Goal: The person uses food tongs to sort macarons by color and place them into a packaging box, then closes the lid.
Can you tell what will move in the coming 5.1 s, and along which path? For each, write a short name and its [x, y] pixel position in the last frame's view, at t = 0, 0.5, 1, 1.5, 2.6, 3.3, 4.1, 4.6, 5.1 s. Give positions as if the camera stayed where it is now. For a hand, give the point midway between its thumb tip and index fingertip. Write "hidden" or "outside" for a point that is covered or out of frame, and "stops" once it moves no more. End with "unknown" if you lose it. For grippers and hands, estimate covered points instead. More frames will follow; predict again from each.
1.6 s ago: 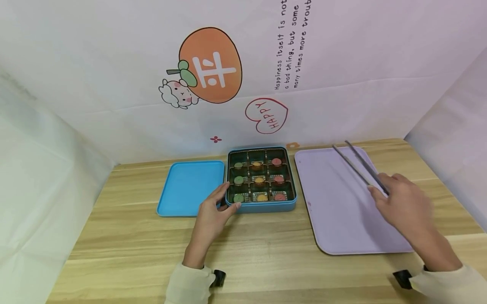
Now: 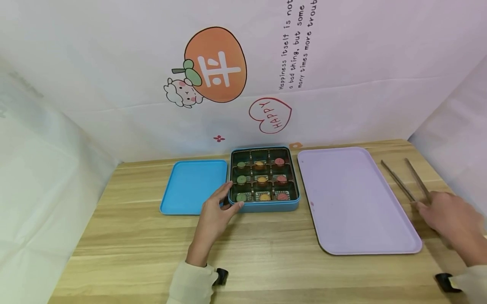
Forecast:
blue square box lid: [195, 187] [195, 187] [195, 187] [195, 187] [195, 187] [195, 185] [189, 190] [182, 190] [176, 189]
right hand: [433, 204] [430, 201] [407, 193] [327, 203] [214, 215] [212, 203] [218, 202] [210, 202] [214, 194]

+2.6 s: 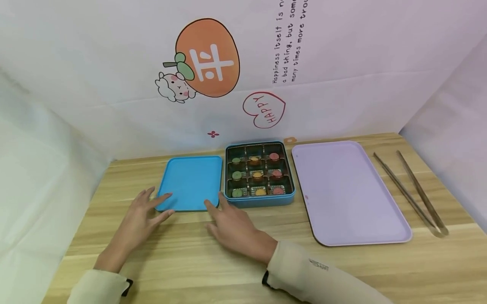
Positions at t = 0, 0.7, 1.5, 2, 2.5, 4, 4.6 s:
blue square box lid: [190, 182] [190, 182] [184, 187] [177, 187] [171, 186] [175, 200] [179, 199]
left hand: [178, 203] [179, 199] [174, 205] [169, 210] [163, 214] [142, 213] [148, 219]
right hand: [209, 211] [207, 199] [213, 198] [205, 199] [209, 190] [225, 196] [234, 194]

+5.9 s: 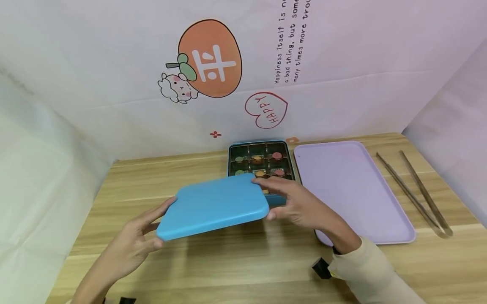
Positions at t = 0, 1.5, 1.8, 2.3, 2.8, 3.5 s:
blue square box lid: [214, 205] [261, 166] stops
left hand: [178, 215] [243, 188] [243, 189] [245, 189] [245, 182] [261, 153]
right hand: [263, 196] [290, 180] [290, 182] [289, 185] [288, 179] [266, 154]

